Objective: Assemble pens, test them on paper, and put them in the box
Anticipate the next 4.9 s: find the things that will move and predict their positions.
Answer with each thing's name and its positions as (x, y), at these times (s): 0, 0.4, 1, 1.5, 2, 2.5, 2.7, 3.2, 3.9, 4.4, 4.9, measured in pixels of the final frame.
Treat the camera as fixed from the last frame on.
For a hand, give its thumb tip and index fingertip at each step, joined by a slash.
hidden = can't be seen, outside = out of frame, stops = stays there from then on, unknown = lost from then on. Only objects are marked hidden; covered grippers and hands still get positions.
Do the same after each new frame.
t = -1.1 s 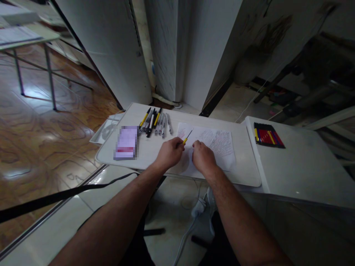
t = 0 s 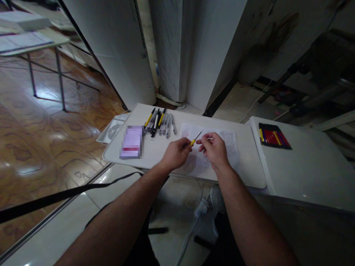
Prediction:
black pen grip tip: (205, 144) (205, 144) (205, 144) (205, 144) (205, 144) (205, 144) (205, 144) (205, 144) (204, 143) (204, 137) (205, 135)
right hand: (201, 136)/(203, 138) (203, 136)/(205, 137) (215, 130)/(215, 133) (212, 131)/(212, 134) (207, 134)/(207, 136) (203, 135)/(203, 138) (203, 135)/(204, 138) (205, 135)/(205, 134) (205, 146)/(205, 143) (202, 142)/(202, 141) (200, 138)/(201, 137)

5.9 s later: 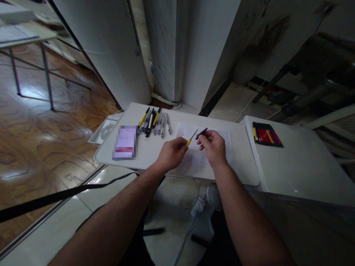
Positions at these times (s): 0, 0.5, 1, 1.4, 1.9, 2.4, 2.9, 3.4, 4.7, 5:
black pen grip tip: (202, 133) (214, 130) (212, 130) (212, 130) (212, 130) (211, 131) (211, 130) (210, 131) (197, 137) (198, 137)
right hand: (199, 135)/(201, 135) (212, 131)/(215, 129) (210, 131)/(213, 130) (210, 131)/(213, 130) (210, 131)/(213, 130) (209, 131)/(212, 130) (209, 132)/(212, 131) (208, 133)/(211, 132) (195, 139)/(197, 137) (196, 138)/(199, 131)

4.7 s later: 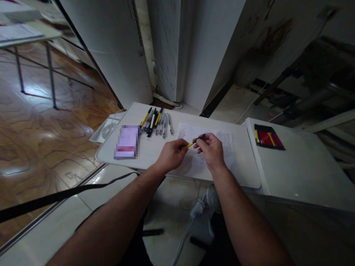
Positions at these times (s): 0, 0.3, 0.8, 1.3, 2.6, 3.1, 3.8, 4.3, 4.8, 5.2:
left hand: (187, 148)/(189, 148) (188, 148)/(189, 148) (187, 148)/(189, 148) (187, 149)/(186, 148) (188, 148)/(189, 149) (188, 151)/(187, 148) (191, 148)/(192, 152) (191, 151)/(188, 149) (191, 148)/(191, 151) (192, 150)/(193, 155)

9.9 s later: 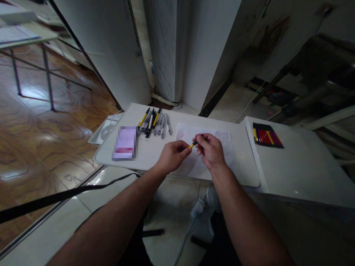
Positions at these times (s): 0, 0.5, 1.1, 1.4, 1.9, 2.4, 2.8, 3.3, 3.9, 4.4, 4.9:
yellow pen barrel with refill: (191, 146) (192, 144) (201, 137) (200, 138) (200, 139) (206, 141) (210, 139) (201, 135) (197, 138) stops
black pen grip tip: (196, 142) (199, 135) (217, 129) (216, 130) (215, 130) (213, 129) (201, 133) (189, 136) stops
left hand: (192, 149)/(190, 151) (192, 147)/(192, 146) (188, 145)/(191, 142) (188, 145)/(190, 142) (190, 147)/(190, 145) (194, 161)/(195, 154) (191, 167)/(192, 159) stops
right hand: (197, 136)/(197, 138) (196, 136)/(195, 137) (213, 130)/(212, 130) (212, 130)/(210, 130) (210, 131)/(209, 130) (211, 132)/(219, 122) (199, 135)/(201, 131) (189, 136)/(188, 135) stops

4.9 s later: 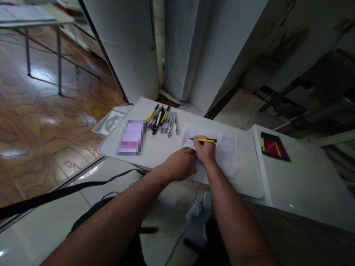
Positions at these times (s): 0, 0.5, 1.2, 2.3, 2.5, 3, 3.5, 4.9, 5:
yellow pen barrel with refill: (206, 140) (206, 140) (205, 140) (207, 140) (206, 141) (207, 140) (205, 146) (214, 149) (215, 148)
black pen grip tip: (194, 138) (195, 138) (193, 140) (196, 138) (192, 142) (197, 137) (213, 134) (231, 138) (231, 138)
left hand: (195, 170)/(197, 162) (196, 171)/(197, 163) (195, 170)/(196, 162) (195, 170)/(197, 162) (195, 170)/(196, 162) (195, 170)/(197, 162) (194, 156)/(198, 156) (204, 157)/(203, 156) (204, 157)/(203, 156)
right hand: (196, 139)/(193, 138) (196, 138)/(194, 137) (195, 140)/(193, 139) (198, 138)/(195, 137) (195, 140)/(193, 140) (198, 137)/(196, 136) (213, 143)/(209, 132) (226, 143)/(223, 141) (225, 143)/(222, 141)

